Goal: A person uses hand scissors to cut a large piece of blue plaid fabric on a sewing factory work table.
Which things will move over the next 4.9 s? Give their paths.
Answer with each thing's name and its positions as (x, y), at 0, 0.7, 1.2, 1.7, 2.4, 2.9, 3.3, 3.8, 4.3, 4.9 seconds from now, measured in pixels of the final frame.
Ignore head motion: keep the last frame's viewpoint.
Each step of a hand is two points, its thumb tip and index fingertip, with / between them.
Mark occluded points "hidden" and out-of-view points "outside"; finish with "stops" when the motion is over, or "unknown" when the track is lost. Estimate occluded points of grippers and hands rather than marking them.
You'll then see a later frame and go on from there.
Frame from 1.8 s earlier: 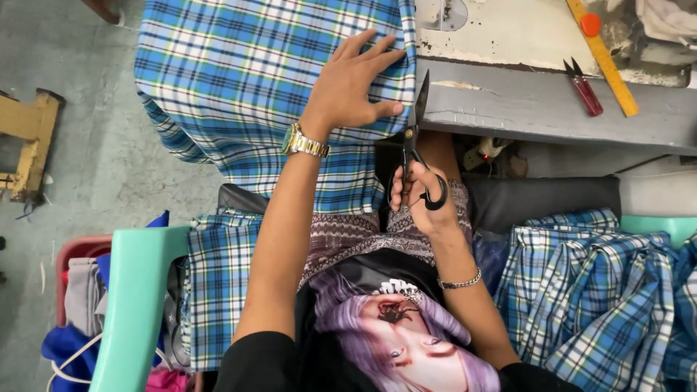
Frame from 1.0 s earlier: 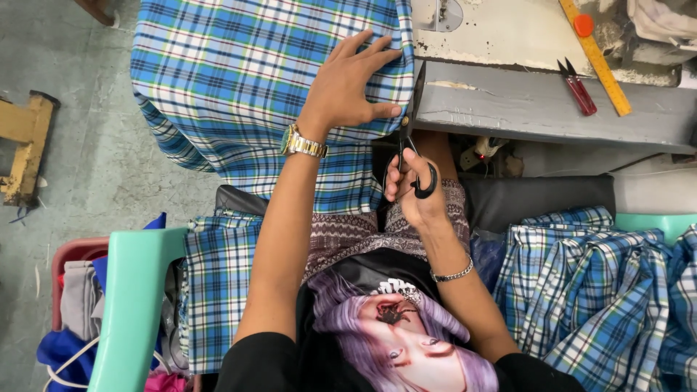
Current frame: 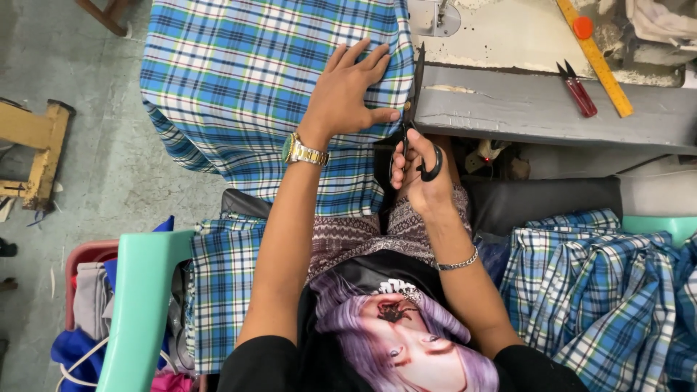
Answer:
black scissors: (409, 115) (415, 91) (416, 70) (415, 60) (412, 12) (417, 35) (418, 46) (422, 56) (427, 57) (445, 139)
large blue plaid fabric: (274, 85) (274, 84) (275, 82) (275, 71) (274, 67) (278, 55) (279, 65) (277, 65) (282, 54) (290, 51)
left hand: (405, 119)/(390, 54) (405, 115)/(389, 49) (407, 113)/(394, 39) (407, 111)/(395, 37) (407, 111)/(398, 51) (375, 77)/(344, 28) (263, 45)/(231, 15) (236, 43)/(231, 52) (227, 39)/(226, 65) (250, 163)/(245, 165)
right hand: (410, 131)/(397, 151) (420, 100)/(410, 128) (413, 77)/(410, 108) (414, 64)/(413, 98) (401, 5)/(405, 45) (402, 26)/(404, 58) (391, 33)/(404, 67) (397, 41)/(407, 74) (403, 42)/(409, 73) (433, 152)/(436, 171)

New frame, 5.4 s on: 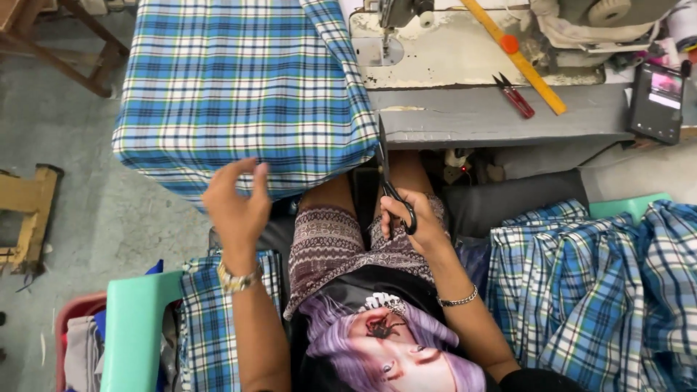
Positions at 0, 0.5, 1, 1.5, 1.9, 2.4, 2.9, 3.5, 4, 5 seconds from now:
black scissors: (387, 180) (386, 180) (387, 178) (387, 179) (385, 167) (382, 157) (383, 162) (379, 149) (383, 153) (379, 139)
large blue plaid fabric: (245, 100) (243, 110) (245, 114) (242, 117) (240, 118) stops
left hand: (266, 164)/(259, 166) (360, 141)/(347, 90) stops
right hand: (380, 198)/(381, 210) (378, 201)/(384, 208) (377, 199)/(385, 205) (377, 201)/(388, 208) (374, 188)/(384, 197) (372, 177)/(382, 189) (372, 181)/(386, 192) (367, 166)/(380, 181) (372, 171)/(386, 183) (370, 156)/(382, 170)

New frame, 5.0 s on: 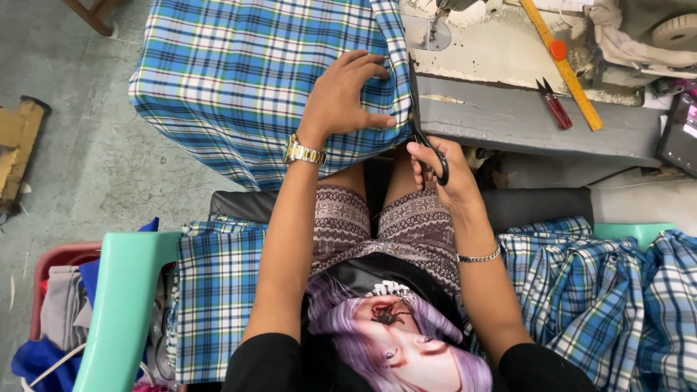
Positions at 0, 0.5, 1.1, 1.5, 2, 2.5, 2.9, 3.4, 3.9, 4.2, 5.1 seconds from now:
black scissors: (419, 128) (421, 129) (424, 113) (421, 100) (423, 96) (427, 100) (429, 99) (418, 128) (418, 157) (411, 167) (415, 136)
large blue plaid fabric: (270, 87) (271, 87) (272, 85) (273, 86) (273, 85) (274, 84) (276, 84) (278, 77) (277, 84) (279, 72) (275, 72)
left hand: (399, 126)/(387, 75) (399, 126)/(388, 77) (399, 126)/(388, 76) (399, 126)/(388, 75) (400, 126)/(388, 75) (403, 127)/(389, 74) (389, 103)/(367, 47) (254, 59)/(212, 18) (234, 85)/(197, 56) (317, 100)/(300, 71) (406, 119)/(389, 57)
right hand: (406, 145)/(416, 161) (408, 146)/(421, 164) (414, 126)/(424, 147) (412, 113)/(423, 135) (412, 111)/(429, 131) (417, 117)/(432, 134) (419, 115)/(429, 138) (406, 146)/(411, 166) (403, 181)/(408, 189) (401, 182)/(404, 197) (406, 151)/(408, 166)

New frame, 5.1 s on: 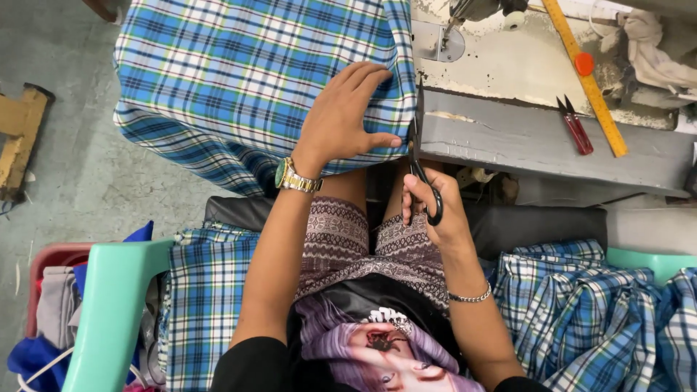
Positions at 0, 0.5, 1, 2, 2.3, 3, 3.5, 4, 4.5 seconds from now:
black scissors: (415, 161) (414, 150) (420, 156) (421, 134) (424, 133) (420, 111) (420, 108) (421, 95) (416, 67)
right hand: (404, 177)/(406, 193) (403, 168)/(407, 186) (404, 175)/(414, 193) (414, 155)/(421, 174) (413, 153)/(427, 175) (410, 128)/(420, 152) (409, 125)/(421, 149) (409, 110)/(421, 135) (407, 76)/(415, 103)

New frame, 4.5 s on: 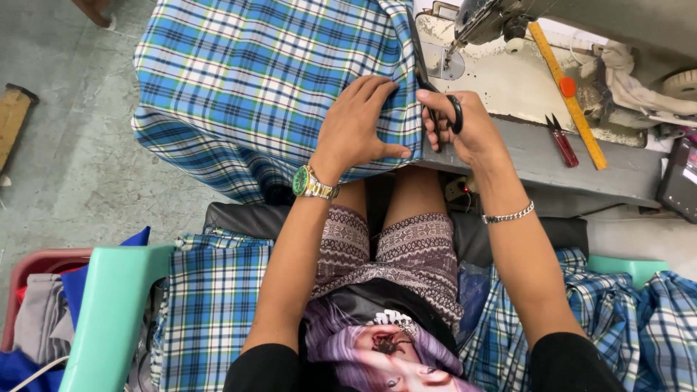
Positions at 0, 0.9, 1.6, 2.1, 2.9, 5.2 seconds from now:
black scissors: (425, 83) (435, 84) (435, 146) (438, 150) (420, 201) (414, 207)
large blue plaid fabric: (279, 96) (285, 86) (285, 93) (282, 104) (281, 112) (282, 84)
left hand: (409, 156)/(395, 86) (257, 51)/(245, 31) (227, 88)/(211, 74) (202, 65)/(203, 83) (245, 144)/(235, 147) (391, 38)/(402, 6)
right hand: (417, 91)/(423, 116) (422, 97)/(428, 120) (425, 162)/(428, 178) (423, 165)/(427, 183) (409, 214)/(409, 224) (401, 229)/(408, 234)

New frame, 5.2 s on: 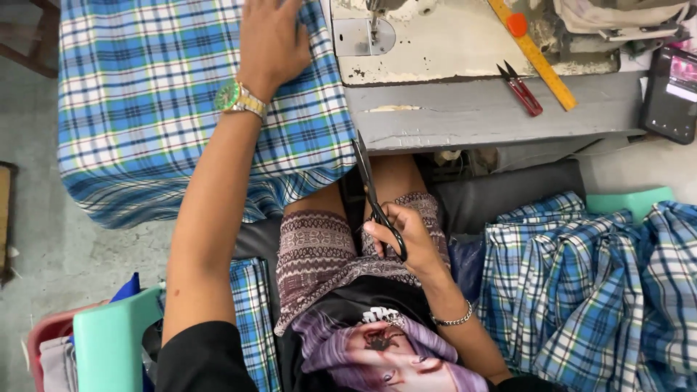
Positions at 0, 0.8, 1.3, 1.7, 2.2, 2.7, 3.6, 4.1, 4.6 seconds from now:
black scissors: (374, 201) (372, 205) (366, 196) (365, 195) (363, 191) (361, 180) (357, 184) (354, 164) (355, 158)
large blue plaid fabric: (207, 107) (200, 132) (199, 140) (201, 143) (202, 144) (202, 140) stops
left hand: (307, 26)/outside (336, 150)/(333, 75) (337, 150)/(329, 75) (337, 151)/(329, 75) (338, 151)/(326, 74) (338, 152)/(324, 73) (339, 150)/(315, 69) stops
right hand: (364, 227)/(374, 230) (362, 229)/(371, 234) (354, 213)/(368, 224) (352, 212)/(365, 225) (353, 208)/(368, 221) (348, 195)/(363, 209) (364, 200)/(353, 202) (362, 170)/(351, 185) (362, 169)/(354, 183)

